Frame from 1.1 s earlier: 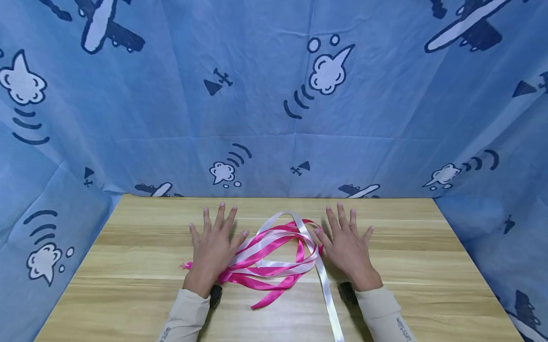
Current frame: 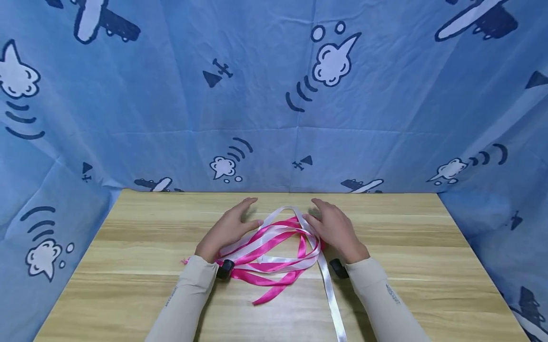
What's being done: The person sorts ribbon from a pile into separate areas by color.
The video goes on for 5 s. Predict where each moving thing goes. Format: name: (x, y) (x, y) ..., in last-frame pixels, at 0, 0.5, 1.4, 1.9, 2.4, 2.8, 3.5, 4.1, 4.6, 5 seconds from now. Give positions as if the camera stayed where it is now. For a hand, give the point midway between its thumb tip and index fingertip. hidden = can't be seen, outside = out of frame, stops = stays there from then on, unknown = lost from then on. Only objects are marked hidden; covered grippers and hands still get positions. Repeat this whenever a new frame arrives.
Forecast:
left hand: (269, 210) (280, 205) (287, 212) (285, 215) (284, 215) (279, 213) (271, 212) (255, 210) (239, 208) (223, 205)
right hand: (318, 209) (307, 206) (304, 214) (308, 216) (312, 214) (313, 212) (318, 211) (333, 209) (352, 204) (366, 203)

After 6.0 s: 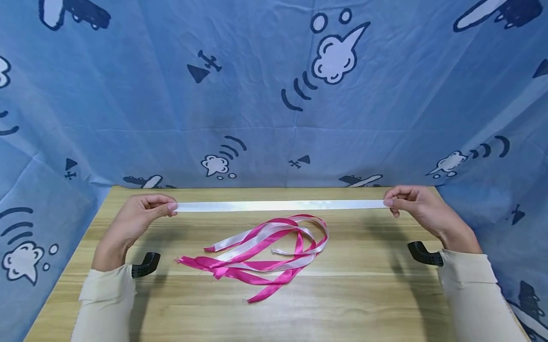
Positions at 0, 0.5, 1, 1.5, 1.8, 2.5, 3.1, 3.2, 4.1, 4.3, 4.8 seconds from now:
white satin ribbon: (281, 205) (281, 205) (282, 202) (281, 196) (280, 194) stops
left hand: (187, 205) (182, 205) (184, 203) (191, 195) (197, 193) (203, 197) (203, 198) (203, 198) (198, 195) (195, 193) (198, 189)
right hand: (392, 203) (398, 201) (398, 196) (387, 191) (380, 189) (373, 190) (371, 191) (370, 192) (377, 190) (382, 191) (386, 191)

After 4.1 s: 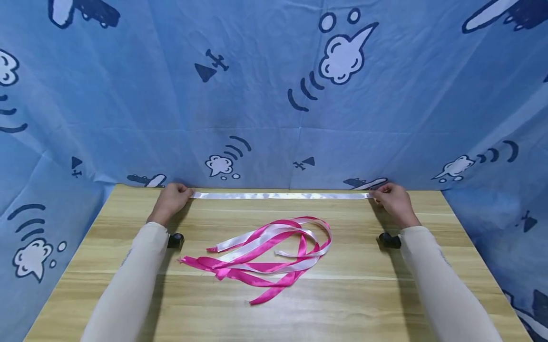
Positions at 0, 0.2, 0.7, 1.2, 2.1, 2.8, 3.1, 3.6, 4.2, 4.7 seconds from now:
left hand: (201, 194) (199, 193) (201, 189) (222, 198) (266, 219) (301, 230) (303, 232) stops
right hand: (382, 193) (387, 194) (391, 194) (379, 199) (344, 220) (318, 235) stops

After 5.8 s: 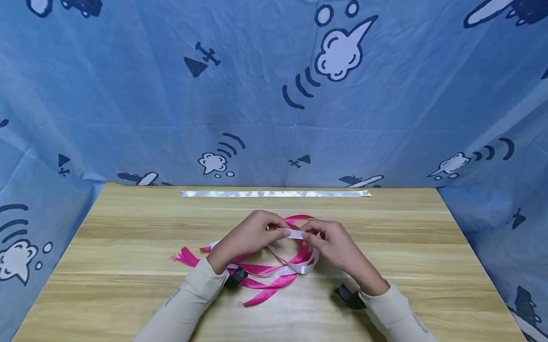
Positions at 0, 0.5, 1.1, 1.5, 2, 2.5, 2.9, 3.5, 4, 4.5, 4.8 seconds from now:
white satin ribbon: (295, 235) (296, 235) (295, 228) (292, 224) (289, 221) (283, 219) (279, 217) (278, 213) (280, 210) (276, 202) (275, 200)
left hand: (299, 235) (292, 238) (271, 234) (251, 230) (224, 226) (201, 223) (185, 218) (177, 209) (182, 204) (181, 199) (182, 198)
right hand: (311, 237) (319, 233) (335, 226) (351, 220) (370, 216) (382, 212) (392, 212) (398, 213) (404, 211) (393, 203) (388, 200)

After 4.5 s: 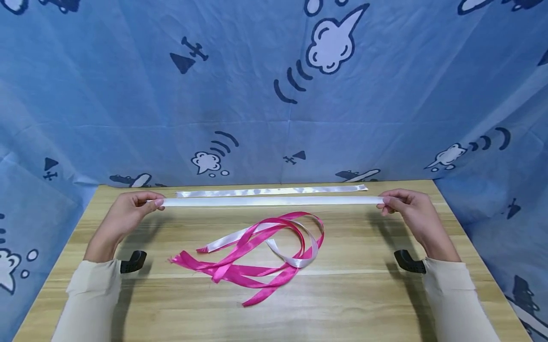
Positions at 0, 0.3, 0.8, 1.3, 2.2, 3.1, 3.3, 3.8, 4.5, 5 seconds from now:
left hand: (175, 201) (176, 199) (179, 199) (178, 203) (182, 204) (182, 204) (182, 204) (175, 199) (182, 200) (204, 204)
right hand: (391, 196) (385, 194) (379, 193) (374, 194) (374, 196) (373, 195) (373, 195) (384, 194) (387, 193) (377, 197)

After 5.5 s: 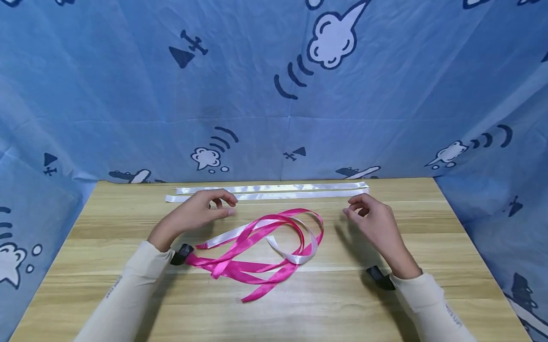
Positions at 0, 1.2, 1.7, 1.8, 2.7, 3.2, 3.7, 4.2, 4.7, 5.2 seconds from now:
white satin ribbon: (313, 237) (313, 237) (302, 226) (302, 226) (305, 231) (307, 235) (309, 239) (301, 236) (292, 230) (283, 227)
left hand: (245, 209) (301, 216) (307, 220) (308, 221) (312, 234) (310, 237) (306, 241) (282, 237) (249, 232) (222, 229)
right hand: (356, 206) (321, 224) (314, 228) (314, 228) (320, 229) (323, 234) (329, 238) (337, 235) (349, 227) (356, 223)

